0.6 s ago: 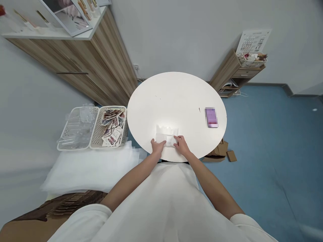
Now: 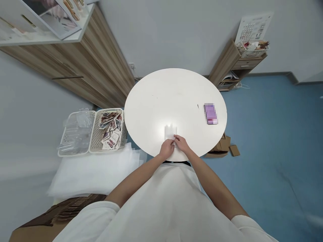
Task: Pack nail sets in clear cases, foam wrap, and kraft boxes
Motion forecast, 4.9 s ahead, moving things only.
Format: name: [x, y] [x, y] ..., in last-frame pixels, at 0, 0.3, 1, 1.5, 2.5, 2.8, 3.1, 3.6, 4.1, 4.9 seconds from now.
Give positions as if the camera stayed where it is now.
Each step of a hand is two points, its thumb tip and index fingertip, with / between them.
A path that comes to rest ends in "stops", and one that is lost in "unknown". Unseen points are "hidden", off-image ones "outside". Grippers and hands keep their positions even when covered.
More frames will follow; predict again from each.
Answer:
white foam-wrapped nail case: [171, 136] [172, 136] [173, 138] [173, 146] [173, 138] [173, 137] [159, 131] [138, 124] stops
left hand: [175, 146]/[177, 144] [172, 145]/[174, 141] [172, 154]/[176, 140] [172, 151]/[174, 148] [166, 140]/[164, 140] [167, 139]/[167, 138] [156, 135]/[154, 133] [136, 130]/[135, 128] [137, 131]/[132, 127] [127, 170]/[126, 164]
right hand: [177, 140]/[174, 137] [176, 140]/[176, 135] [178, 149]/[172, 139] [178, 150]/[176, 149] [177, 146]/[178, 136] [176, 144]/[178, 137] [160, 139]/[164, 132] [141, 131]/[144, 124] [141, 131]/[145, 123] [139, 161]/[137, 159]

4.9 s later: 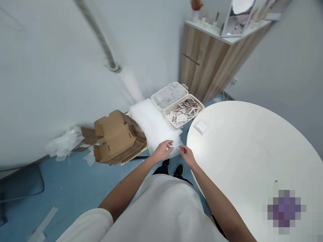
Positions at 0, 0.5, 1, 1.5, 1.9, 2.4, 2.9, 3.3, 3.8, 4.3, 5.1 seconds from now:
kraft cardboard mailer box: [114, 136] [114, 136] [109, 138] [110, 138] [107, 137] [104, 136] [142, 139] [178, 142] [227, 170] [228, 169] [229, 168]
left hand: [173, 148]/[173, 143] [120, 149]/[119, 145] [117, 154]/[116, 149] [116, 155]/[118, 152] [115, 152]/[118, 154] [110, 156]/[114, 155] [113, 146]/[104, 136] [155, 148]/[156, 141] [199, 157]/[198, 157] [205, 154]/[204, 153] [204, 170]/[207, 172]
right hand: [180, 151]/[178, 148] [134, 142]/[135, 138] [131, 134]/[133, 135] [132, 133]/[134, 134] [121, 155]/[124, 154] [123, 138]/[131, 128] unknown

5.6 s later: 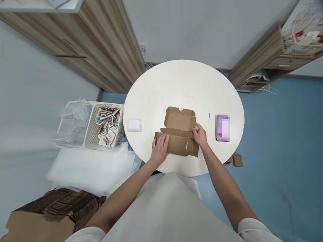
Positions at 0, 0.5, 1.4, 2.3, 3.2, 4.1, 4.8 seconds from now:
kraft cardboard mailer box: [179, 134] [177, 136] [170, 142] [168, 144] [167, 147] [170, 144] [171, 144]
left hand: [167, 151]/[169, 137] [167, 149]/[174, 135] [150, 153]/[146, 143] [153, 153]/[154, 149] [157, 168]/[157, 144] [163, 167]/[160, 143] [159, 162]/[158, 148]
right hand: [193, 129]/[195, 123] [192, 137]/[196, 129] [175, 163]/[177, 145] [170, 168]/[173, 147] [171, 170]/[174, 149] [180, 158]/[183, 154] [182, 158]/[183, 156]

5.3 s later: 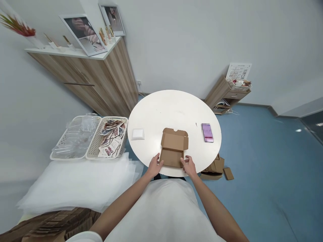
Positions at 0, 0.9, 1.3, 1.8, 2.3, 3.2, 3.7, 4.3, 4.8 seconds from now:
white foam-wrapped nail case: [138, 134] [138, 134] [138, 134] [138, 134] [141, 136] [178, 143] stops
kraft cardboard mailer box: [173, 148] [178, 136] [178, 135] [178, 135] [178, 135] [178, 135] [178, 135] [178, 132] [178, 137]
left hand: [163, 161]/[159, 153] [171, 151]/[165, 145] [147, 145]/[139, 142] [133, 137]/[131, 134] [138, 139]/[139, 137] [179, 148]/[175, 147] [174, 142]/[171, 140] [165, 127]/[168, 130] [163, 131]/[167, 134]
right hand: [182, 158]/[185, 157] [186, 152]/[188, 146] [174, 148]/[175, 142] [144, 136]/[146, 133] [145, 141]/[147, 136] [182, 150]/[181, 145] [189, 143]/[188, 140] [193, 125]/[186, 127] [196, 131]/[188, 132]

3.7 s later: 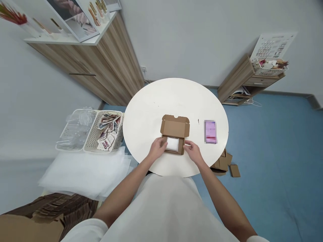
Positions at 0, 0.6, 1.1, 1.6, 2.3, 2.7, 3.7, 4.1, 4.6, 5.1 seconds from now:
kraft cardboard mailer box: [174, 134] [173, 131] [173, 137] [171, 144] [171, 148] [168, 150] [166, 149] [164, 150] [166, 149] [167, 152]
left hand: [167, 143]/[165, 139] [157, 126]/[164, 128] [155, 130]/[162, 132] [155, 133]/[162, 134] [161, 152]/[161, 145] [158, 157]/[159, 148] [155, 150]/[156, 142] [151, 145]/[154, 142] [152, 148]/[155, 143] [155, 158]/[155, 151]
right hand: [184, 146]/[185, 141] [191, 124]/[183, 126] [193, 133]/[185, 132] [194, 139]/[185, 138] [182, 156]/[181, 150] [181, 159]/[184, 150] [180, 153]/[179, 147] [179, 155]/[179, 149] [178, 155]/[178, 150] [175, 162]/[179, 156]

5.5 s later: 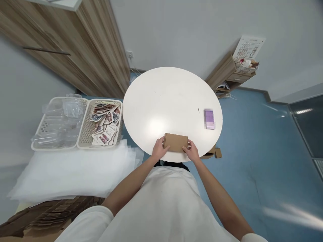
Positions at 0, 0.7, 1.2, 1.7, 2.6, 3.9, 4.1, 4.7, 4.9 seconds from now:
kraft cardboard mailer box: [176, 143] [181, 142] [227, 150] [239, 148] hidden hidden hidden hidden hidden
left hand: [169, 146]/[165, 137] [174, 141]/[171, 135] [224, 148]/[218, 140] [241, 148]/[236, 140] [196, 149]/[194, 143] [125, 166]/[121, 161] [110, 165]/[103, 160] [96, 145]/[93, 140] [97, 140]/[95, 134]
right hand: [184, 147]/[188, 140] [189, 147]/[191, 138] [234, 156]/[235, 152] [236, 158]/[239, 157] [210, 152]/[208, 149] [143, 149]/[142, 147] [127, 152]/[126, 146] [112, 140]/[106, 134] [109, 139]/[102, 134]

